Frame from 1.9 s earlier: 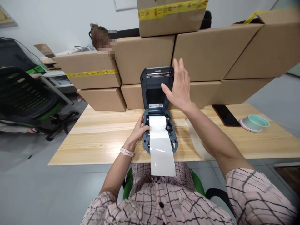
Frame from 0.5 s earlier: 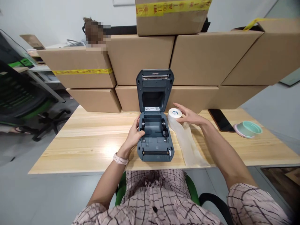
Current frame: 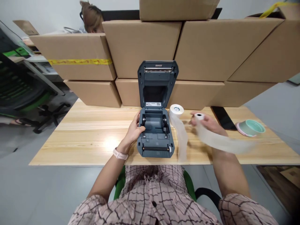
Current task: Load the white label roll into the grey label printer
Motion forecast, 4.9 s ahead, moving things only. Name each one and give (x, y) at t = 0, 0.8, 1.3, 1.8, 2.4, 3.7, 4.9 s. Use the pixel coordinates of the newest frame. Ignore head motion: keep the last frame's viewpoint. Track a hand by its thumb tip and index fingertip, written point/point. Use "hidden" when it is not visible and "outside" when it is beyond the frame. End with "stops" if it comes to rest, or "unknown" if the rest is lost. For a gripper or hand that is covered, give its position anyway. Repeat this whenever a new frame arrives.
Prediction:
grey label printer's hinged lid: (157, 83) (157, 83) (157, 83) (157, 83) (157, 82) (155, 129) (157, 116)
small white paper roll with black core: (199, 119) (153, 131) stops
left hand: (145, 129)/(143, 110) (145, 129)/(144, 110) (147, 127)/(144, 110) (148, 127)/(144, 110) (149, 146)/(137, 127) (153, 170)/(147, 182) (135, 135)/(128, 114)
right hand: (200, 122)/(188, 116) (152, 139)/(146, 135) (150, 150)/(143, 140) (150, 153)/(143, 143) (180, 50)/(171, 49) (169, 148)/(159, 141) (189, 146)/(186, 117)

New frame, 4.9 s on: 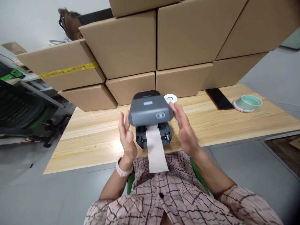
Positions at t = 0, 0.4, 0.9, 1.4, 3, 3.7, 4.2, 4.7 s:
grey label printer's hinged lid: (150, 109) (144, 79) stops
large white label roll: (171, 99) (171, 99) (171, 99) (171, 99) (174, 95) (150, 116) stops
small white paper roll with black core: (151, 122) (151, 122) (150, 120) (153, 125) hidden hidden (183, 111) (183, 111)
left hand: (130, 129)/(121, 111) (148, 118)/(136, 101) (144, 121)/(135, 102) (141, 123)/(137, 104) stops
right hand: (179, 129)/(173, 103) (152, 72)/(156, 48) (151, 119)/(148, 122) (159, 127)/(144, 120) (169, 96)/(169, 87) (146, 124)/(134, 107) (152, 144)/(141, 134) (144, 156)/(139, 132)

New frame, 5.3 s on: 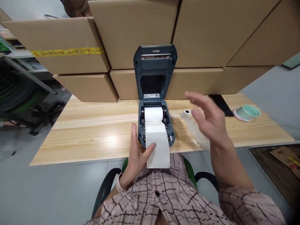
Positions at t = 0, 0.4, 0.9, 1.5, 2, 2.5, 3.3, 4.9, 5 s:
grey label printer's hinged lid: (155, 71) (156, 74) (156, 120) (156, 120) (156, 121) (156, 121) (158, 111) (155, 72) (155, 72)
large white label roll: (153, 114) (153, 114) hidden hidden hidden hidden hidden (182, 94) (177, 97)
left hand: (153, 143)/(135, 124) (152, 143)/(131, 127) (143, 133)/(128, 116) (147, 140)/(133, 126) (159, 161)/(149, 181) (155, 161)/(148, 176) (141, 134)/(136, 116) (142, 121)/(144, 109) (142, 121)/(144, 109)
right hand: (190, 110)/(187, 94) (193, 42)/(167, 46) (174, 144)/(164, 132) (172, 141)/(161, 133) (171, 140)/(161, 132) (155, 139)/(156, 129) (180, 139)/(181, 113) (178, 104)/(177, 72) (175, 103)/(175, 79)

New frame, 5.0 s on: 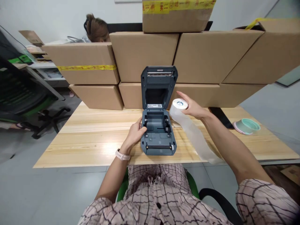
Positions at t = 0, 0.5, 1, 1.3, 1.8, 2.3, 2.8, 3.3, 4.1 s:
small white paper roll with black core: (189, 123) (189, 123) (183, 128) (156, 125) (156, 128) (156, 127) (155, 126) (155, 126) (158, 129)
left hand: (145, 128)/(147, 117) (145, 129)/(147, 117) (145, 129)/(148, 118) (145, 129)/(147, 118) (145, 129)/(147, 118) (146, 128)/(147, 117) (150, 126)/(148, 117) (151, 126)/(148, 117) (157, 150)/(136, 130)
right hand: (176, 113)/(176, 92) (191, 122)/(184, 109) (182, 138)/(170, 127) (154, 127)/(149, 122) (161, 146)/(151, 142) (166, 156)/(152, 152) (171, 153)/(156, 154) (170, 153)/(156, 155) (178, 59)/(167, 60)

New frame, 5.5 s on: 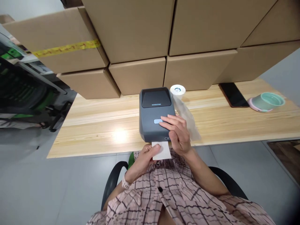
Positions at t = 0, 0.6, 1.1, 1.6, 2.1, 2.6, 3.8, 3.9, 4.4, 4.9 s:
grey label printer's hinged lid: (157, 114) (156, 114) (157, 98) (152, 61) stops
large white label roll: (178, 92) (178, 92) (178, 92) (178, 92) (178, 92) (178, 92) (175, 89) (161, 103) (156, 104) (156, 105)
small white paper roll with black core: (154, 115) (154, 115) (154, 115) (154, 115) (155, 114) (215, 94) hidden hidden (189, 101) (189, 101)
left hand: (159, 145)/(159, 153) (142, 142)/(141, 157) (139, 105)/(138, 100) (149, 111)/(141, 96) (146, 112)/(140, 96) (146, 111)/(142, 96) (145, 112)/(141, 95) (145, 112)/(140, 95) (144, 112)/(138, 95) (144, 112)/(136, 94)
right hand: (170, 131)/(158, 124) (156, 133)/(155, 124) (172, 120)/(185, 81) (157, 77)/(151, 71) (156, 117)/(148, 115) (213, 98)/(215, 89) (173, 97)/(169, 83) (163, 110)/(157, 96) (157, 115)/(150, 100) (158, 114)/(150, 103)

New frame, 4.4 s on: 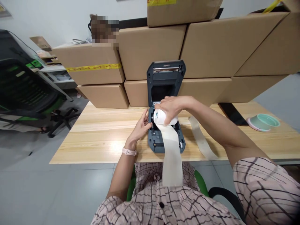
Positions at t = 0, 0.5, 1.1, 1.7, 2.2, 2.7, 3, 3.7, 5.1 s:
grey label printer's hinged lid: (165, 81) (165, 81) (165, 81) (165, 81) (165, 81) (165, 81) (164, 82) (166, 126) (166, 127)
left hand: (154, 123)/(147, 108) (153, 124)/(146, 106) (153, 123)/(146, 107) (156, 132)/(162, 120) (160, 144)/(165, 136) (167, 150)/(170, 139) (176, 156)/(178, 141) (153, 133)/(143, 120) (149, 148)/(145, 134)
right hand: (166, 127)/(159, 113) (167, 126)/(159, 116) (160, 128)/(155, 118) (165, 153)/(160, 142) (164, 151)/(160, 141) (193, 106)/(189, 95) (185, 55)/(177, 51) (185, 147)/(172, 137) (187, 145)/(183, 129)

